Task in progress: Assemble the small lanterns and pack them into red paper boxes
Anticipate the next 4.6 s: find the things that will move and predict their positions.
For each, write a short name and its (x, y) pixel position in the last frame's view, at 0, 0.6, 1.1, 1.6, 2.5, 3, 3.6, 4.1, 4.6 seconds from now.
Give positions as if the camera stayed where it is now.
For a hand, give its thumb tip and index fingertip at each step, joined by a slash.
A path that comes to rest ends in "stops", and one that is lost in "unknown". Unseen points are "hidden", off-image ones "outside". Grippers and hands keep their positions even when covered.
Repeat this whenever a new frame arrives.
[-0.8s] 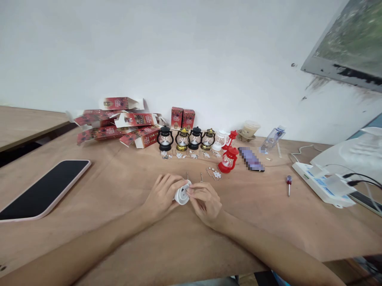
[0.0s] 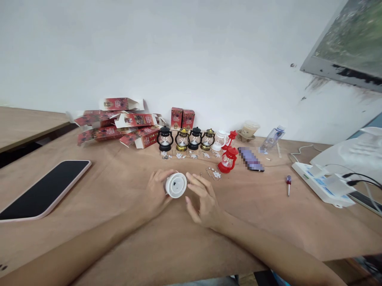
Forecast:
white mini lantern: (175, 184) (171, 177) (169, 171) (177, 171) (192, 171) (174, 175) (183, 186) stops
left hand: (177, 186)/(176, 173) (170, 178)/(178, 166) (169, 174)/(170, 156) unknown
right hand: (191, 197)/(188, 186) (195, 187)/(190, 184) (199, 186)/(192, 187) (195, 185)/(191, 186) (189, 191)/(198, 181) (186, 198)/(184, 176) (194, 190)/(189, 185) (194, 185)/(190, 182) (189, 192)/(189, 182)

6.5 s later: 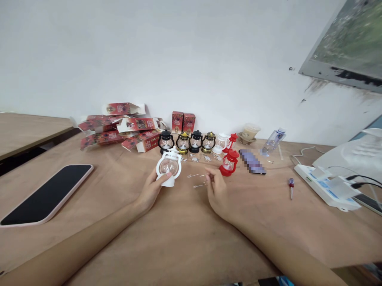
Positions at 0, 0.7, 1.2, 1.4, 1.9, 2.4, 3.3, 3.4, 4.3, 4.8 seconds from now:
white mini lantern: (169, 168) (182, 182) (184, 185) (184, 185) (183, 185) (183, 185) (183, 189) (184, 188) (179, 185) (179, 185)
thin wire lantern handle: (198, 180) (209, 179) (207, 176) (207, 175) (206, 175) (205, 175) (203, 182) (204, 182) (202, 178) (201, 179)
left hand: (173, 172)/(171, 164) (181, 185)/(178, 181) (182, 187)/(179, 185) (183, 188)/(179, 186) (182, 187)/(178, 186) (181, 186)/(177, 185) (179, 188)/(178, 187) (180, 188)/(178, 187) (172, 182)/(177, 185) (172, 183)/(174, 184)
right hand: (208, 177)/(203, 171) (211, 170)/(213, 171) (209, 171)/(211, 172) (209, 171)/(211, 172) (208, 171)/(211, 173) (207, 172)/(210, 173) (201, 175)/(201, 180) stops

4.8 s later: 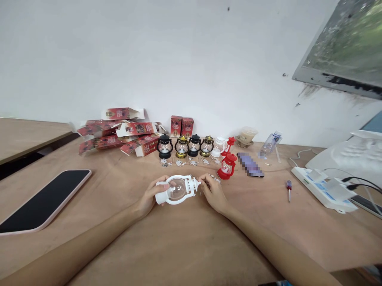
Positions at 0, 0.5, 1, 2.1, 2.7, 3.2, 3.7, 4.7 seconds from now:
white mini lantern: (177, 189) (180, 182) (192, 194) (203, 176) stops
red paper box: (137, 129) (137, 129) (137, 129) (137, 130) (113, 126) (161, 189) (170, 188) (175, 184)
left hand: (171, 187)/(173, 188) (179, 185)/(174, 183) (188, 202)/(181, 196) (144, 151)/(136, 148) (87, 116)/(81, 112) (148, 162)/(146, 165) (152, 174)/(148, 161) (172, 204)/(177, 184)
right hand: (200, 181)/(200, 185) (207, 184)/(203, 180) (194, 199)/(197, 178) (205, 185)/(216, 170) (200, 203)/(200, 195) (187, 222)/(195, 193) (192, 210)/(181, 193) (193, 199)/(190, 199)

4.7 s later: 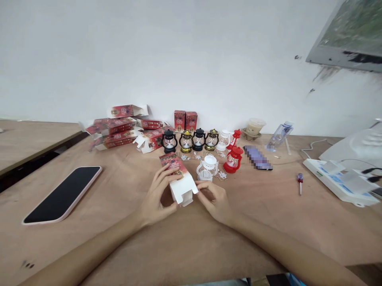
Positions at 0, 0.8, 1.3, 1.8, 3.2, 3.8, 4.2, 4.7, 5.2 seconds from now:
red paper box: (178, 179) (179, 182) (173, 184) (171, 182) (173, 188) (168, 188) (174, 182) (174, 182) (180, 183)
left hand: (178, 197)/(182, 178) (183, 204)/(191, 195) (178, 200)/(189, 202) (178, 202)/(191, 207) (178, 204)/(184, 201) (181, 205)/(187, 198) (182, 196)/(186, 178) (181, 197)/(187, 183) (182, 206)/(185, 190)
right hand: (198, 193)/(195, 192) (203, 191)/(192, 180) (201, 190)/(191, 186) (195, 193)/(192, 184) (199, 207)/(194, 209) (192, 199)/(192, 201) (192, 199)/(200, 201) (191, 199)/(199, 200) (193, 206)/(192, 185)

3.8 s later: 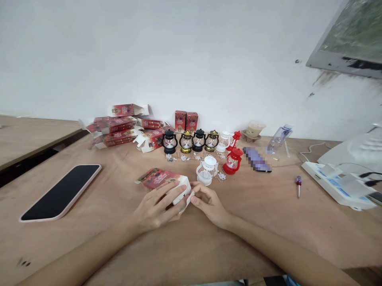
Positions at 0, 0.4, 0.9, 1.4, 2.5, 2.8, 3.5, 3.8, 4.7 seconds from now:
white mini lantern: (207, 171) (207, 171) (207, 171) (207, 171) (207, 171) (207, 171) (207, 171) (210, 170) (193, 169)
red paper box: (169, 188) (176, 183) (172, 183) (178, 185) (180, 192) (184, 191) (178, 189) (182, 187) hidden
left hand: (180, 205)/(186, 199) (181, 196)/(185, 179) (180, 198)/(186, 183) (181, 206)/(185, 191) (171, 189)/(169, 167) (174, 196)/(161, 159) (177, 199)/(162, 181) (181, 201)/(164, 176) unknown
right hand: (192, 200)/(192, 202) (191, 199)/(199, 202) (190, 199)/(198, 200) (192, 207)/(191, 186) (193, 227)/(194, 198) (193, 212)/(200, 190) (195, 199)/(190, 190) (210, 184)/(218, 168) (207, 163)/(202, 134)

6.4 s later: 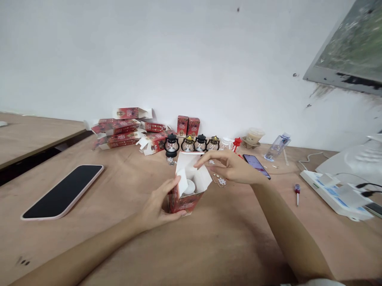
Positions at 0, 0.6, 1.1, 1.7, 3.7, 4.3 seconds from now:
red paper box: (187, 193) (186, 196) (181, 195) (210, 150) hidden hidden
left hand: (183, 210)/(179, 177) (182, 211)/(179, 183) (183, 207)/(168, 168) (188, 213)/(190, 188) (191, 216)/(193, 194) (190, 215)/(192, 193)
right hand: (206, 169)/(194, 171) (187, 190)/(176, 159) (177, 197)/(165, 178) (210, 160)/(208, 127) unknown

